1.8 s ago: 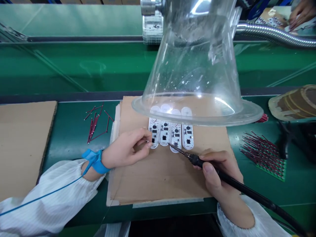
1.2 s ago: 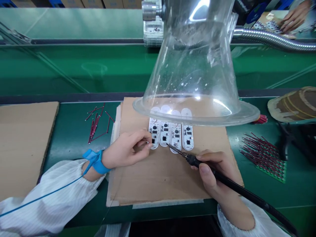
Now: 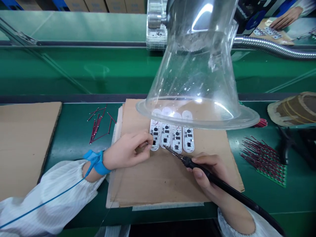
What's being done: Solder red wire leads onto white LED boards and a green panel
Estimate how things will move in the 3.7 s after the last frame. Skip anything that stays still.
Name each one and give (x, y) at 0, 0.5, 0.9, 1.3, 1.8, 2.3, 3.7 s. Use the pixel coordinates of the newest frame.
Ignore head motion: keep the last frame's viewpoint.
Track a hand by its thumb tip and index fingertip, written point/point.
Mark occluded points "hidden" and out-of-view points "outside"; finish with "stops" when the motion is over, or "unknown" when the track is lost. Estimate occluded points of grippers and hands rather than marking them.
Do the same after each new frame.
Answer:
black soldering iron: (205, 172) (203, 171) (197, 172) (198, 171) (194, 171) (193, 170) (278, 170)
thin solder wire: (150, 145) (139, 145) (141, 145) (141, 144) (141, 144) (140, 144) (116, 134)
brown cardboard sheet: (172, 155) (172, 155) (172, 155) (172, 155) (172, 155) (172, 155) (177, 160)
left hand: (147, 144)/(150, 147) (137, 144)/(135, 145) (138, 143)/(136, 145) (138, 143)/(137, 144) (138, 143)/(137, 144) (138, 142)/(136, 145) (117, 133)/(119, 140)
right hand: (192, 170)/(193, 163) (193, 165)/(193, 162) (188, 167)/(188, 163) (187, 167)/(188, 163) (183, 168)/(185, 162) (182, 170)/(184, 162) (251, 168)/(259, 156)

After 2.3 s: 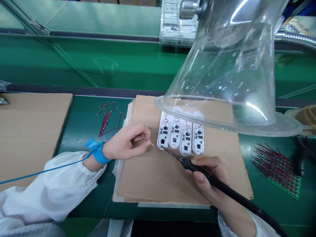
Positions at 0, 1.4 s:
black soldering iron: (203, 173) (298, 183)
thin solder wire: (150, 142) (125, 130)
brown cardboard sheet: (183, 152) (186, 161)
left hand: (147, 140)/(146, 143) (127, 130)/(127, 137)
right hand: (192, 172)/(194, 164) (267, 178)/(277, 166)

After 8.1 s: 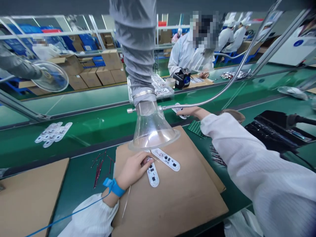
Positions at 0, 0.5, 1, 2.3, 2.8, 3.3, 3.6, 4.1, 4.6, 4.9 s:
black soldering iron: (301, 120) (301, 120) (301, 120) (301, 120) (263, 136) (231, 149) (214, 156) (208, 164) stops
thin solder wire: (148, 158) (147, 160) (145, 157) (161, 191) (144, 165) (141, 159) (143, 160) stops
white oval LED board: (153, 174) (152, 173) (149, 171) (147, 167) stops
white oval LED board: (178, 111) (165, 158) (163, 159) (164, 165) stops
white oval LED board: (181, 109) (173, 156) (169, 156) (172, 163) stops
left hand: (152, 160)/(152, 160) (151, 160)/(150, 158) (148, 157)/(149, 156) (160, 187)/(152, 198) (144, 167)/(145, 167) (141, 160)/(140, 162) (142, 160)/(141, 162) (143, 161)/(142, 163) stops
right hand: (177, 116)/(179, 114) (172, 157)/(171, 152) (170, 159)/(168, 151) (192, 192)/(197, 203) unknown

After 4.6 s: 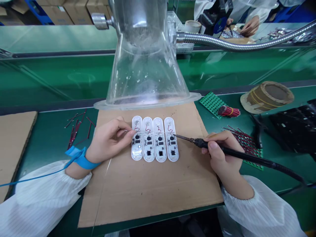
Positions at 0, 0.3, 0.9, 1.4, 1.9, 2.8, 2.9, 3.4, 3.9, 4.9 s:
black soldering iron: (218, 148) (218, 148) (212, 148) (214, 149) (201, 149) (198, 150) (197, 150) (193, 152) (196, 146) (179, 147)
thin solder wire: (135, 131) (134, 131) (132, 130) (129, 127) (128, 127) (127, 127) (127, 127) (128, 129) (120, 127) (121, 129)
left hand: (132, 131)/(131, 133) (133, 131)/(130, 133) (131, 130)/(128, 131) (127, 126)/(125, 128) (126, 126)/(124, 128) (125, 126)/(123, 129) (125, 126)/(122, 129) (128, 127)/(124, 131) (117, 127)/(114, 129) (119, 128)/(116, 131)
right hand: (206, 141)/(206, 142) (207, 141)/(207, 143) (200, 143)/(201, 143) (204, 143)/(205, 144) (195, 142)/(194, 144) (193, 143)/(193, 143) (190, 145)/(191, 143) (185, 147)/(187, 146) (198, 135)/(197, 145) (185, 141)/(185, 144)

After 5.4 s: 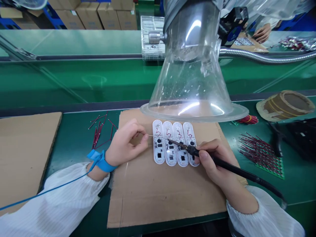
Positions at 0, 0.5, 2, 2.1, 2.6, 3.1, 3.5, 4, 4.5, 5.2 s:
black soldering iron: (209, 157) (223, 157) (198, 152) (196, 152) (195, 152) (240, 173) (249, 190) (249, 195) (248, 195) (244, 195)
thin solder wire: (148, 135) (139, 129) (141, 132) (141, 132) (140, 131) (149, 135) (182, 164) stops
left hand: (145, 134)/(143, 137) (136, 128)/(135, 131) (138, 131)/(137, 134) (139, 131)/(138, 134) (137, 129)/(135, 133) (146, 136)/(146, 138) (178, 163)/(182, 166) stops
right hand: (196, 152)/(198, 152) (214, 147)/(212, 151) (186, 149)/(186, 147) (184, 149)/(185, 147) (183, 147)/(184, 147) (223, 168)/(232, 160) (238, 183)/(238, 178) (238, 188)/(237, 185) (236, 191)/(236, 186) (231, 190)/(232, 186)

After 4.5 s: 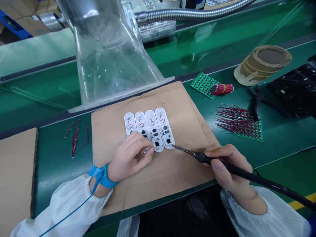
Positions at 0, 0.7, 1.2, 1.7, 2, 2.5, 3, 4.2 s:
black soldering iron: (218, 163) (215, 164) (218, 162) (209, 163) (207, 165) (207, 166) (204, 166) (199, 166)
thin solder wire: (154, 148) (153, 149) (151, 148) (139, 151) stops
left hand: (151, 147)/(154, 150) (151, 147)/(154, 151) (148, 146)/(151, 149) (136, 151)/(137, 152) (137, 150)/(138, 153) (140, 149)/(139, 154) stops
right hand: (209, 161)/(208, 157) (204, 162)/(204, 158) (211, 160)/(209, 155) (202, 158)/(199, 155) (200, 161)/(198, 158) (201, 161)/(199, 158) (196, 160)/(194, 158) (190, 163)/(189, 160)

